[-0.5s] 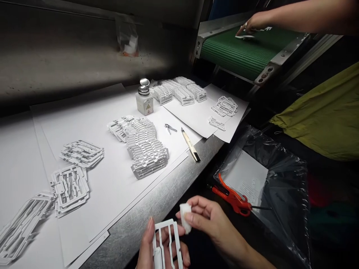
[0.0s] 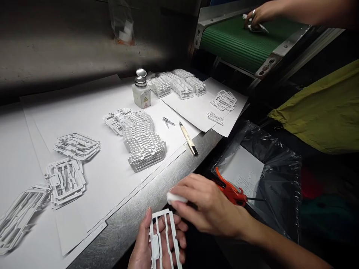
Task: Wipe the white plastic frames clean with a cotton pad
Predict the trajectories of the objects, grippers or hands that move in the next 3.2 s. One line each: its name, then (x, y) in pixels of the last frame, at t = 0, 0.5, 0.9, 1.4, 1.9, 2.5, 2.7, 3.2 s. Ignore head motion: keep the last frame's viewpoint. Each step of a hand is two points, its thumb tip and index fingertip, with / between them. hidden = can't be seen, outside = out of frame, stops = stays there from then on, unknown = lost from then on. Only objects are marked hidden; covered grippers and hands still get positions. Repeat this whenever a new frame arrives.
white plastic frame: (164, 241) (164, 237) (164, 237) (163, 227) (163, 230) (160, 235) (159, 230) (160, 229)
white cotton pad: (176, 199) (191, 258) (180, 243) (163, 262) (172, 263) (182, 241) (174, 254) (177, 243)
left hand: (159, 209)/(180, 218) (156, 205)/(173, 207) (159, 207)/(175, 207) (160, 205)/(175, 205) (151, 204)/(169, 204) (145, 206)/(164, 203) (145, 205)/(165, 201) (146, 205)/(166, 200)
right hand: (176, 208)/(170, 202) (192, 264)/(181, 252) (182, 256)/(169, 241) outside/(165, 257) outside/(169, 257) (179, 246)/(174, 245) (176, 252)/(170, 248) (173, 248)/(167, 244)

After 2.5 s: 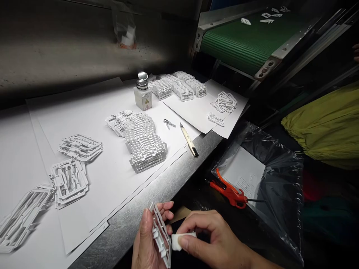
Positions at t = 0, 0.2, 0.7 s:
white cotton pad: (182, 241) (174, 253) (177, 243)
right hand: (180, 246)/(175, 244) (177, 252)/(171, 248) (173, 247)/(167, 244)

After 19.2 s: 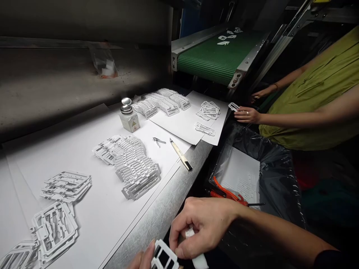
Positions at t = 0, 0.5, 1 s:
white cotton pad: (196, 250) (189, 248) (182, 241)
right hand: (183, 257)/(176, 254) (176, 248)/(165, 250) (170, 238)/(162, 243)

